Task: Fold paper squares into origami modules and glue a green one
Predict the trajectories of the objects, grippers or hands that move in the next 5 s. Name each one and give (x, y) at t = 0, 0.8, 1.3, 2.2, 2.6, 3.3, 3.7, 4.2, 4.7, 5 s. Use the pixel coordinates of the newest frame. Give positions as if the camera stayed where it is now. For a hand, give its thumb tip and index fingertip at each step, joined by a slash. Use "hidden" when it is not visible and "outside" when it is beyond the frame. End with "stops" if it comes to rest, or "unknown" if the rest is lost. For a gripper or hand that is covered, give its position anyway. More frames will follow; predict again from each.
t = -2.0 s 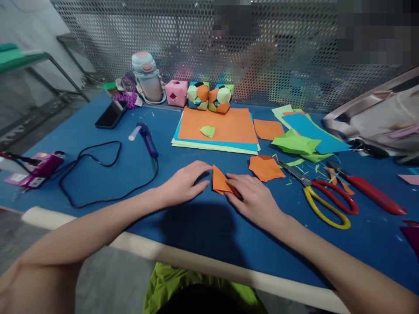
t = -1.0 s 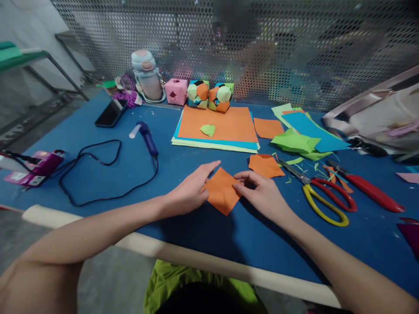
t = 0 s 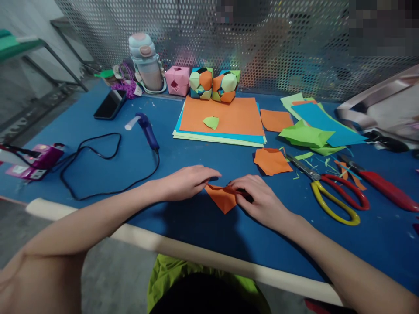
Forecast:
left hand: (209, 182)/(221, 179) (203, 181)/(220, 180) (205, 183)/(211, 191) (201, 177)/(204, 184) (218, 199)/(213, 206) (227, 217)/(215, 200) (226, 218)/(214, 201) (227, 218)/(211, 201) (225, 244)/(218, 193) (227, 226)/(210, 187)
right hand: (236, 193)/(230, 192) (236, 200)/(223, 201) (233, 204)/(225, 204) (234, 204)/(227, 202) (232, 204)/(227, 201) (232, 205)/(228, 205) (256, 200)/(251, 201) (249, 209)/(243, 213) stops

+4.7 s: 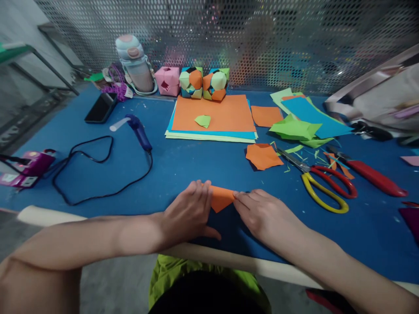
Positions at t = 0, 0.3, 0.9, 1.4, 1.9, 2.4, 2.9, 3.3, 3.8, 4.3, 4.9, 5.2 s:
orange origami paper square: (219, 198) (218, 197) (214, 191) (213, 188) (219, 198) (222, 197) (221, 186) (224, 180) (226, 161) (225, 163) (224, 165) (225, 167)
left hand: (220, 239)/(211, 190) (220, 222)/(203, 185) (229, 251)/(235, 198) (215, 262)/(229, 204) (215, 262)/(216, 203) (216, 209)/(218, 181) (214, 184)/(218, 185) (218, 174)/(218, 175) (223, 154)/(221, 153) (225, 162)/(229, 154) (220, 158)/(223, 153) (222, 168)/(227, 156)
right hand: (243, 204)/(237, 205) (244, 204)/(238, 207) (246, 208)/(234, 202) (221, 220)/(219, 192) (225, 241)/(231, 196) (232, 204)/(236, 182) (240, 194)/(238, 173) (234, 180)/(240, 158) (236, 160)/(238, 144) (231, 160)/(235, 145) (232, 164)/(229, 157) (231, 164)/(229, 159)

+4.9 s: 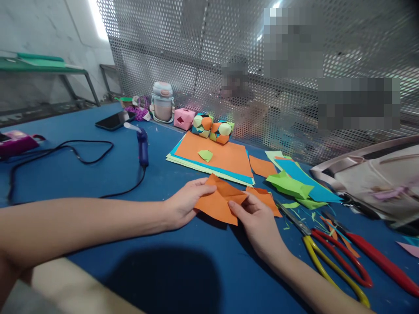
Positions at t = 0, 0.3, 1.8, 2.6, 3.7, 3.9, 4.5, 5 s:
orange origami paper square: (221, 200) (222, 202) (223, 206) (222, 203) (221, 208) (221, 214) (219, 214) (217, 220)
left hand: (219, 190)/(223, 186) (220, 202)/(226, 190) (224, 208)/(228, 196) (223, 204)/(224, 190) (219, 209)/(224, 199) (214, 211)/(226, 201) (203, 202)/(211, 206) (205, 208)/(211, 211)
right hand: (230, 201)/(227, 194) (229, 201)/(227, 196) (231, 201)/(227, 200) (234, 199)/(233, 202) (230, 200)/(230, 207) (227, 205)/(225, 204) (233, 212)/(224, 214) (229, 219)/(219, 216)

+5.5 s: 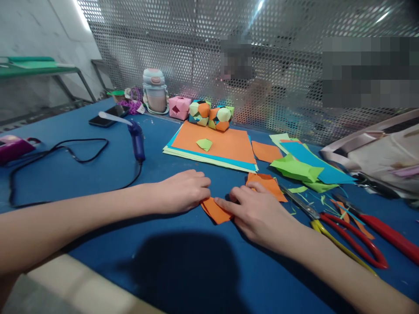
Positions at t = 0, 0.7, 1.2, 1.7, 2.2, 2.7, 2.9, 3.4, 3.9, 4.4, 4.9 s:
orange origami paper square: (217, 209) (217, 203) (218, 200) (222, 197) (221, 200) (221, 199) (220, 201) (220, 204) stops
left hand: (204, 199)/(201, 202) (197, 197)/(204, 196) (214, 191)/(210, 196) (209, 191)/(210, 192) (202, 187)/(205, 192) (202, 186)/(204, 191) (201, 185)/(203, 189) (206, 191)/(207, 193) (205, 193)/(205, 197) (217, 216)/(206, 201) (217, 216)/(214, 196)
right hand: (232, 208)/(216, 200) (236, 202)/(233, 208) (228, 195)/(233, 173) (230, 198)/(228, 174) (233, 199)/(222, 185) (235, 195)/(231, 197) (237, 198)/(233, 203) (236, 202)/(231, 206) (236, 205)/(232, 207) (236, 205)/(226, 201) (238, 203)/(230, 201)

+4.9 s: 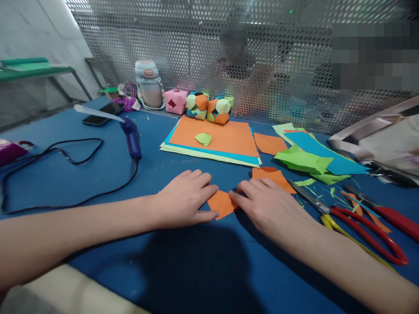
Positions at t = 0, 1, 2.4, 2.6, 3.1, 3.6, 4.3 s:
orange origami paper square: (222, 204) (221, 203) (239, 171) (221, 186) (225, 191) (223, 193) (222, 199)
left hand: (218, 215)/(215, 193) (218, 214)/(198, 197) (229, 196)/(218, 161) (226, 190)/(224, 171) (222, 194)/(233, 179) (221, 187)/(227, 179) (218, 189)/(225, 184)
right hand: (240, 199)/(233, 197) (246, 199)/(242, 202) (237, 179)/(237, 194) (228, 189)/(239, 207) (234, 183)/(234, 195) (233, 184)/(230, 187) (230, 187)/(228, 184)

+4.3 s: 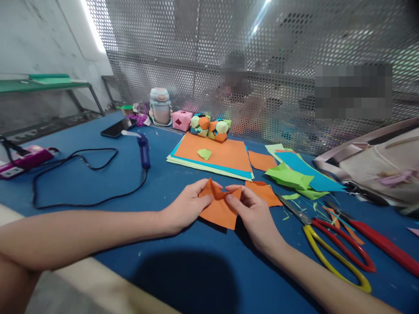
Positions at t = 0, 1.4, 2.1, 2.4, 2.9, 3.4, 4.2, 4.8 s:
left hand: (217, 196)/(222, 192) (215, 204)/(220, 193) (216, 197)/(218, 191) (215, 197)/(218, 192) (219, 197)/(220, 194) (224, 202)/(222, 199) (222, 199)/(220, 203) (216, 206)/(221, 200)

